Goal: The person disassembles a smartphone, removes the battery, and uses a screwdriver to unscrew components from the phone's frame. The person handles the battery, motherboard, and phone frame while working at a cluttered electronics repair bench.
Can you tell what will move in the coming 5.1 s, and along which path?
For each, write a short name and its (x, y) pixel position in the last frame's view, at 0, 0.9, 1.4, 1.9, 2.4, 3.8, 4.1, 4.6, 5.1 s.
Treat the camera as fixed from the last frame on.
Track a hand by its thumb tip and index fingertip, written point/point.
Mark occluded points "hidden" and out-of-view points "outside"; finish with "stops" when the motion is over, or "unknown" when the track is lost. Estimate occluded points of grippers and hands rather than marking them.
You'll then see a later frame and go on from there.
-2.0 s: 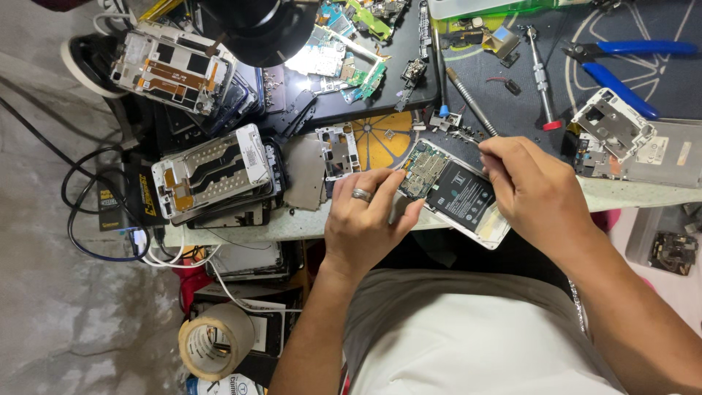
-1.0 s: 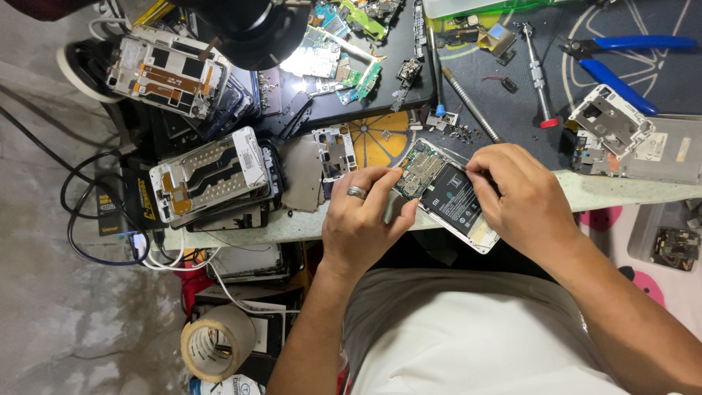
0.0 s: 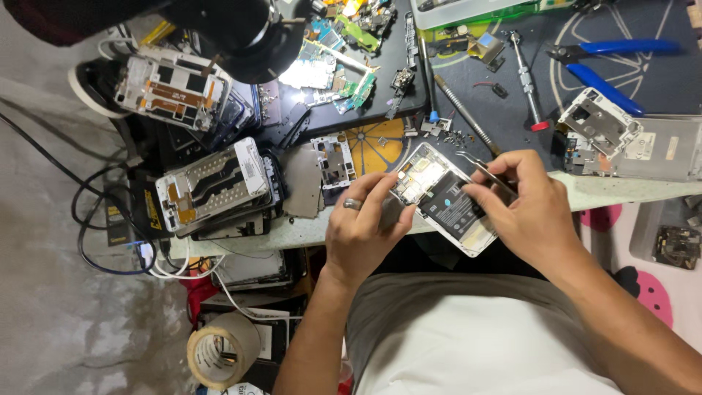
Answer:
white phone frame with black battery: (448, 200) (430, 201) (424, 196) (421, 191) stops
green phone motherboard: (419, 176) (422, 163) (413, 156) (408, 155) stops
metal tweezers: (487, 173) (486, 182) (466, 167) (468, 165) (460, 159) (455, 167) (457, 167) (458, 167) (470, 157)
left hand: (410, 206)/(392, 175) (410, 190)/(386, 145) (401, 175)/(384, 139) (395, 178)/(378, 140) (399, 179)/(382, 143) (395, 178)/(376, 143) (395, 179)/(376, 144) (396, 178)/(379, 144) (389, 174)/(377, 136)
right hand: (473, 188)/(494, 168) (453, 196)/(464, 169) (460, 184)/(453, 157) (464, 177)/(467, 158) (465, 178)/(469, 172) (463, 183)/(464, 180) (464, 182)/(468, 176) (468, 184)/(470, 179) (480, 178)/(483, 169)

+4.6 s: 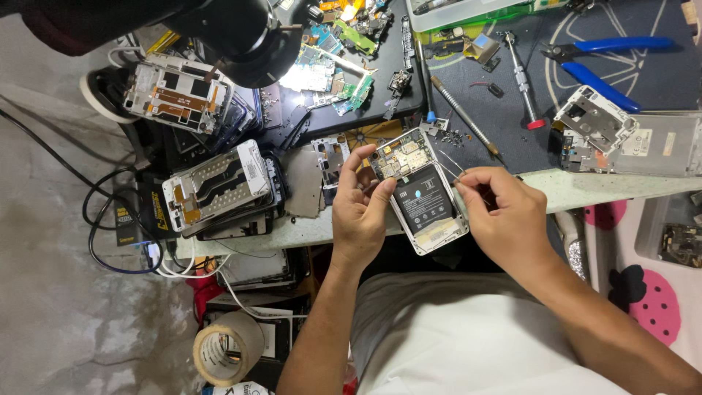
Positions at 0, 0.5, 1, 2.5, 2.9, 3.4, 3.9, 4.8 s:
white phone frame with black battery: (420, 191) (418, 192) (410, 200) (411, 197) (405, 196) (410, 197) (412, 192) (443, 209)
green phone motherboard: (401, 157) (403, 155) (401, 159) (410, 162) (401, 160) (397, 160) (390, 160) (413, 187)
metal tweezers: (455, 170) (466, 160) (449, 167) hidden (441, 160) stops
metal craft knife: (464, 116) (464, 116) (464, 116) (464, 116) (464, 116) (473, 105) (519, 151) (493, 177)
left hand: (393, 181)/(376, 148) (387, 177)/(375, 140) (382, 178)/(372, 139) (392, 183)/(375, 143) (385, 181)/(369, 144) (387, 180)/(364, 142) (385, 183)/(363, 156) (420, 214)/(384, 197)
right hand: (464, 186)/(466, 181) (476, 180)/(479, 171) (471, 200)/(456, 174) (443, 179)/(452, 160) (481, 145)/(474, 136) (471, 114)/(476, 99) (493, 154)/(496, 141) (462, 175)/(466, 165)

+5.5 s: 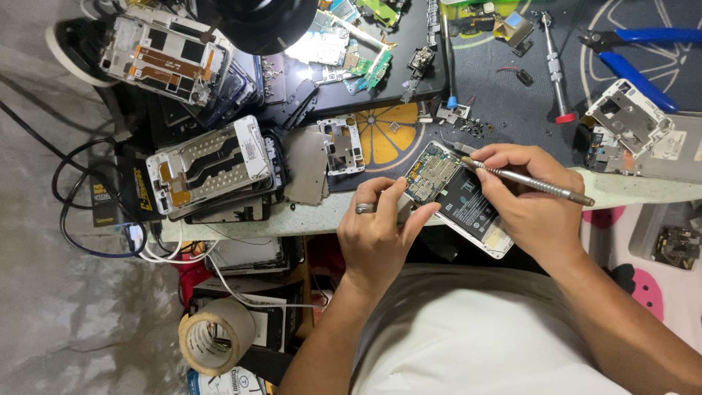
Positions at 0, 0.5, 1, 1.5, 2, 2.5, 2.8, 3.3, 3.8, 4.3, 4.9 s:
metal craft knife: (526, 181) (517, 194) (510, 199) (534, 170) (532, 171) (510, 196) (525, 173) (478, 226) (539, 173) (506, 214) (524, 89)
left hand: (436, 205)/(399, 184) (435, 206)/(400, 183) (434, 204)/(399, 178) (437, 204)/(400, 181) (437, 204)/(400, 181) (434, 200)/(400, 178) (435, 199)/(404, 176) (438, 199)/(406, 179) (435, 199)/(403, 178) (435, 199)/(402, 177) (435, 196)/(399, 164)
right hand: (483, 171)/(489, 164) (477, 175)/(483, 168) (475, 179)/(479, 172) (485, 162)/(491, 154) (481, 161)/(487, 154) (475, 176)/(478, 167) (480, 160)/(484, 154) (463, 190)/(461, 171) (492, 162)/(498, 154) (479, 187)/(479, 173) (520, 128)/(528, 109)

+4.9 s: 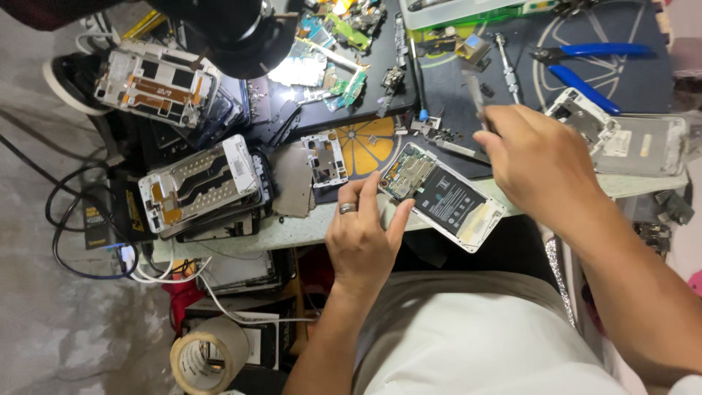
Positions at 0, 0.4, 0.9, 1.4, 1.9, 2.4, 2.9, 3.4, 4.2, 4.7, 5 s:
white phone frame with black battery: (442, 197) (448, 201) (439, 196) (425, 194) (407, 185) (405, 190) (398, 188) (398, 188) (400, 186) (401, 188) (402, 181)
green phone motherboard: (407, 173) (412, 178) (421, 167) (414, 161) (400, 150) (396, 157) (390, 155) (390, 154) (387, 151) stops
metal craft knife: (479, 104) (452, 98) (457, 105) stops
SIM card tray: hidden hidden hidden hidden hidden hidden (428, 160) (428, 160) (463, 107) (489, 69) (489, 69)
left hand: (411, 203)/(376, 175) (411, 207)/(384, 185) (409, 194)/(390, 162) (397, 184)/(384, 147) (396, 180)/(364, 129) (409, 184)/(373, 133) (402, 179)/(368, 132) (402, 178)/(367, 131) (392, 170)/(364, 129) (388, 168)/(366, 133) (378, 165)/(358, 132)
right hand: (481, 138)/(486, 122) (464, 129)/(473, 113) (457, 150)/(452, 141) (454, 157)/(447, 156) (439, 147)/(435, 151) (433, 149)/(428, 155) (440, 145)/(431, 151) (437, 144)/(430, 150) (493, 79)/(497, 77) (424, 180)/(436, 159) (395, 228)/(427, 152)

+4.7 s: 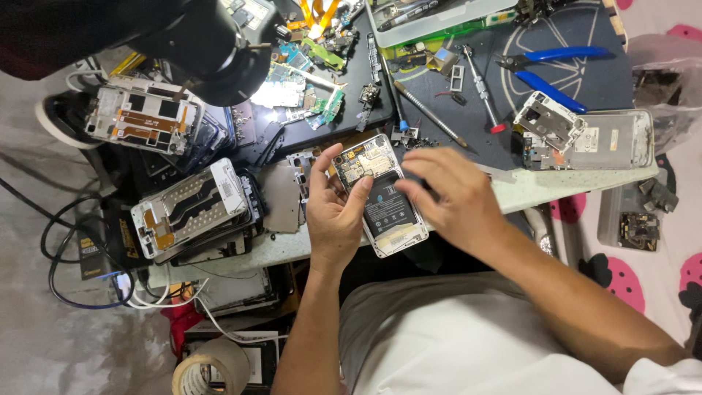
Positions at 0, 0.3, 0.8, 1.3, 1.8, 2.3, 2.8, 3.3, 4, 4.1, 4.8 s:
white phone frame with black battery: (381, 196) (381, 190) (383, 183) (393, 182) (389, 186) (388, 184) (389, 183) (393, 184) (417, 189) (431, 185) (402, 164)
green phone motherboard: (363, 163) (363, 158) (363, 157) (369, 161) (359, 169) (350, 168) (330, 161) (333, 165) (328, 178) (328, 183) (351, 181)
left hand: (366, 178)/(342, 147) (356, 176)/(335, 146) (365, 181)/(342, 147) (370, 190)/(342, 165) (366, 193)/(339, 171) (358, 190)/(332, 167) (334, 183)/(319, 166) (336, 184)/(321, 168) (342, 197)/(311, 182) (345, 200)/(314, 186) (386, 206)/(388, 188)
right hand: (401, 187)/(409, 166) (377, 236)/(400, 161) (391, 229)/(402, 152) (398, 217)/(404, 152) (391, 218)/(397, 157) (388, 217)/(394, 157) (395, 223)/(405, 158) (408, 224)/(418, 164) (448, 231)/(458, 179) (455, 229)/(471, 178) (430, 215)/(459, 160)

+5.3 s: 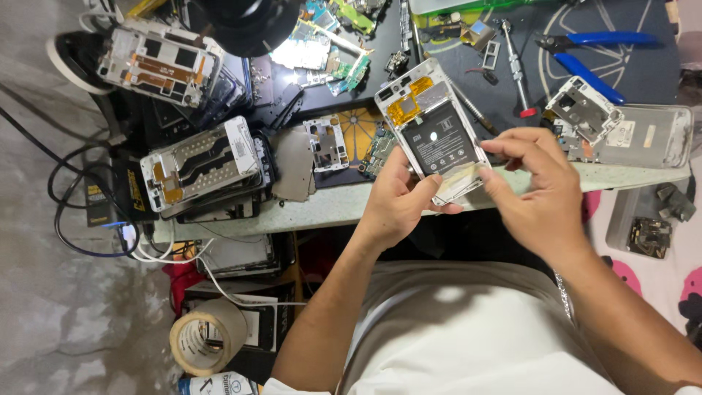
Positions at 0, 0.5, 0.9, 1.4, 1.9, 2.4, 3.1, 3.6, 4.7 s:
white phone frame with black battery: (434, 133) (433, 129) (434, 128) (442, 128) (444, 132) (445, 131) (459, 134) stops
left hand: (437, 177)/(438, 145) (430, 182)/(442, 140) (434, 183)/(439, 140) (430, 183)/(439, 136) (437, 179)/(438, 138) (438, 178)/(436, 139) (444, 189)/(440, 139) stops
right hand: (481, 173)/(485, 146) (475, 180)/(478, 156) (475, 176)/(482, 157) (475, 173)/(480, 166) (469, 183)/(478, 174) (460, 184)/(464, 160) (460, 186)/(470, 180) (460, 185)/(468, 176) (457, 185)/(462, 179)

